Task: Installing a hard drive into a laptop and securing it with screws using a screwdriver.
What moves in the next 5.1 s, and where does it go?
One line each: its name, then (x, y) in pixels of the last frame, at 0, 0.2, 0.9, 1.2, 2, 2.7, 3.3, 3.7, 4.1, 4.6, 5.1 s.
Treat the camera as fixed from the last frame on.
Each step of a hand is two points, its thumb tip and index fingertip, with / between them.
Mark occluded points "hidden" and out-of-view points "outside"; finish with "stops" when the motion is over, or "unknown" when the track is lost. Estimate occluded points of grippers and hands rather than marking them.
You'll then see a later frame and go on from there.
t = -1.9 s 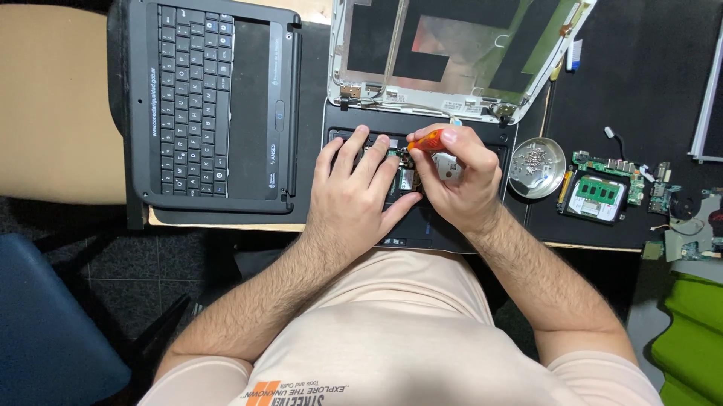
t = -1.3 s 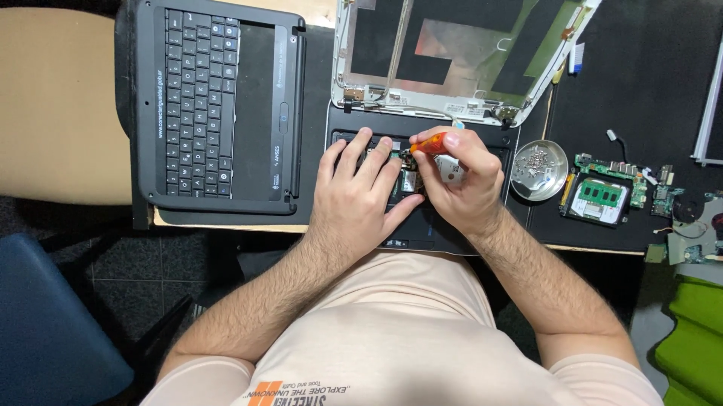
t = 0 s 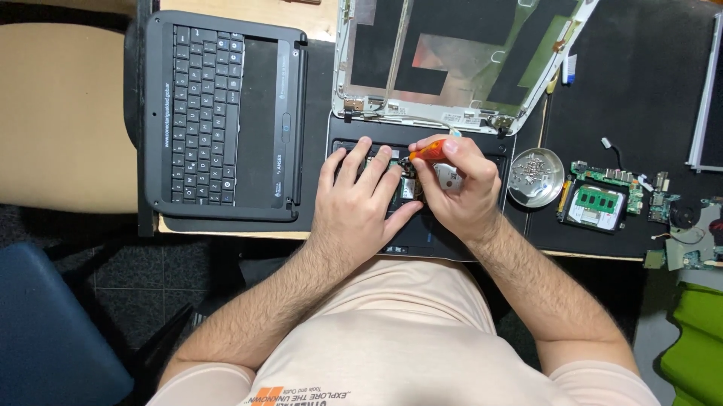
right hand: (414, 158)/(445, 142) (414, 158)/(443, 141) (414, 158)/(448, 141) (415, 158)/(447, 141) (414, 159)/(446, 142) (420, 151)/(460, 127) (421, 153)/(461, 130) (420, 157)/(460, 136) (414, 158)/(450, 143) (411, 160)/(444, 147) (412, 158)/(438, 142)

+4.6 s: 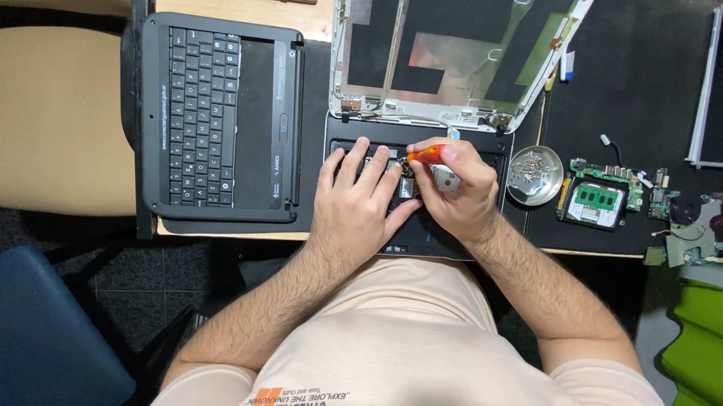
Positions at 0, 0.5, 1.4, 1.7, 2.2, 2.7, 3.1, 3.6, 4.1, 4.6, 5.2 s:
orange-red screwdriver: (426, 155) (421, 151) (403, 155) (406, 154) (416, 153) (410, 148) (410, 149) (416, 141) (409, 150) (408, 148) (405, 157)
right hand: (409, 159)/(442, 146) (410, 157)/(435, 141) (399, 156)/(400, 148) (401, 157)/(405, 139) (408, 154)/(429, 140) (403, 154)/(411, 135) (399, 159)/(415, 135) (407, 146)/(420, 129) (401, 154)/(405, 132) (403, 154)/(403, 133) (399, 161)/(402, 147)

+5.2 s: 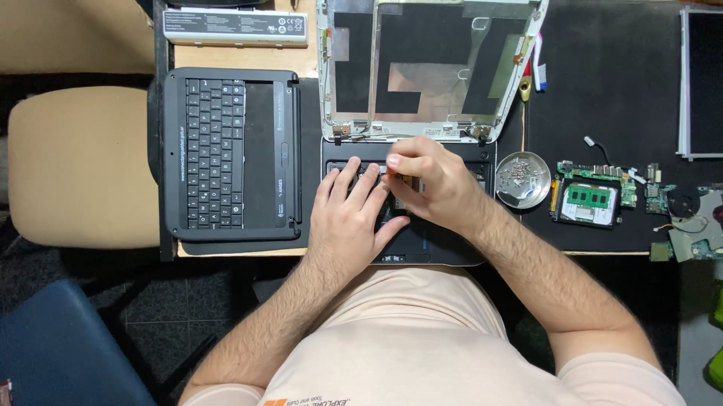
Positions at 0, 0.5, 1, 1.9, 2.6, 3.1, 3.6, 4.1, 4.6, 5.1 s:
orange-red screwdriver: (391, 170) (390, 165) (395, 166) (393, 171) (501, 216) (592, 196) (578, 178) (574, 178) (567, 180) (587, 183)
right hand: (387, 175)/(386, 161) (387, 169)/(382, 156) (392, 172)/(394, 157) (393, 174)/(389, 164) (478, 224)/(535, 209) (568, 198)/(643, 197) (560, 176)/(616, 172) (555, 177)/(608, 173) (546, 179)/(595, 172) (565, 180)/(628, 176)

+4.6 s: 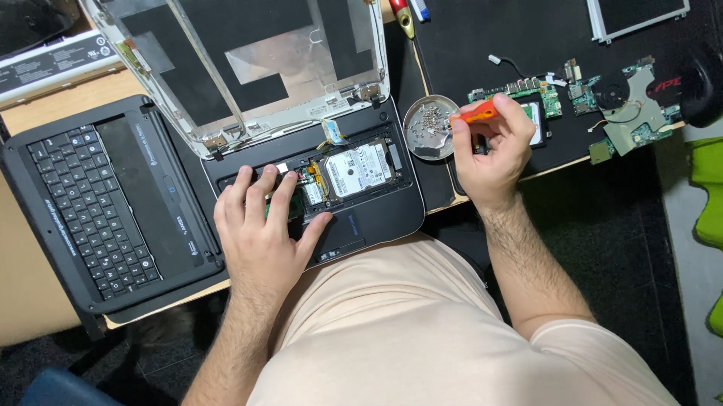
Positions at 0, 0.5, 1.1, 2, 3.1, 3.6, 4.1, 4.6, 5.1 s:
orange-red screwdriver: (476, 114) (495, 112) (496, 109) (391, 143) (357, 165) (369, 162) (436, 112) (424, 118) (463, 119)
left hand: (325, 212)/(293, 176) (325, 211)/(288, 175) (327, 212)/(284, 175) (324, 214)/(294, 195) (316, 204)/(314, 204) (320, 214)/(302, 206) (317, 212)/(270, 172) (330, 222)/(272, 163) (325, 243)/(268, 173)
right hand: (456, 120)/(499, 98) (474, 115)/(531, 92) (480, 113)/(527, 94) (375, 151)/(418, 111) (340, 183)/(378, 133) (353, 180)/(398, 131) (422, 119)/(463, 100) (410, 126)/(446, 113) (441, 129)/(497, 106)

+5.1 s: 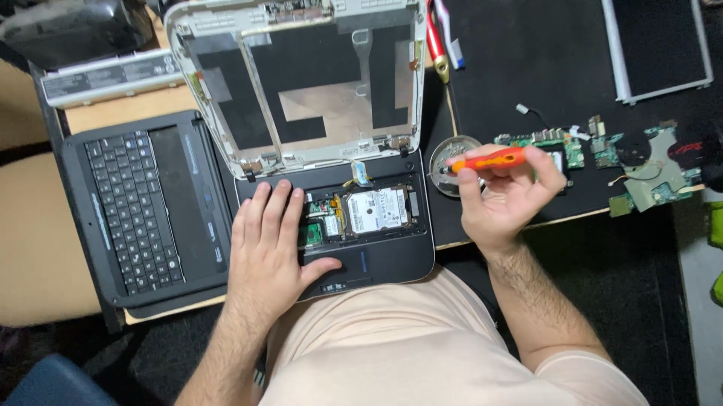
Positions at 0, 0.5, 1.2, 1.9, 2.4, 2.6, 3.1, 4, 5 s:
orange-red screwdriver: (488, 161) (466, 174) (471, 169) (435, 196) (353, 225) (351, 232) (339, 237) stops
left hand: (342, 263)/(298, 191) (327, 237)/(295, 191) (272, 245)/(288, 189) (254, 262)/(252, 259) (259, 256)/(256, 251) stops
right hand: (466, 168)/(523, 153) (446, 179)/(494, 173) (458, 171)/(507, 163) (421, 196)/(468, 187) (345, 234)/(373, 217) (342, 238)/(366, 228) (333, 239)/(346, 237) (337, 236)/(352, 227) (333, 238)/(344, 233)

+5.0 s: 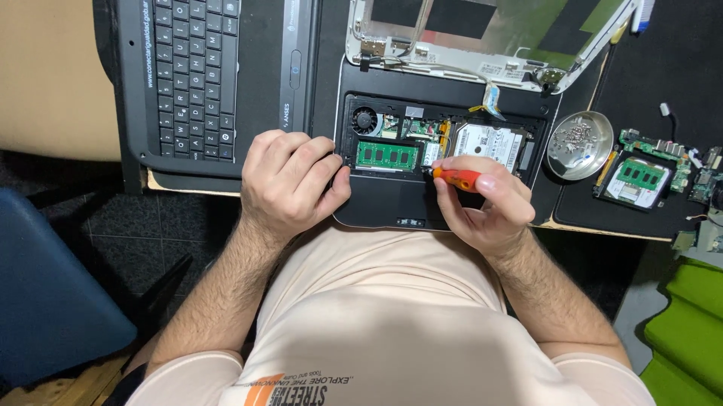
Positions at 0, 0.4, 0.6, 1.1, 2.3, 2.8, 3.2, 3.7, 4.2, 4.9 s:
right hand: (434, 178)/(480, 179) (441, 176)/(488, 179) (440, 177)/(489, 175) (440, 177)/(490, 174) (431, 174)/(468, 173) (430, 174)/(453, 176) (433, 178)/(454, 183) (430, 175)/(452, 174) (431, 176)/(454, 179) (431, 177)/(451, 182)

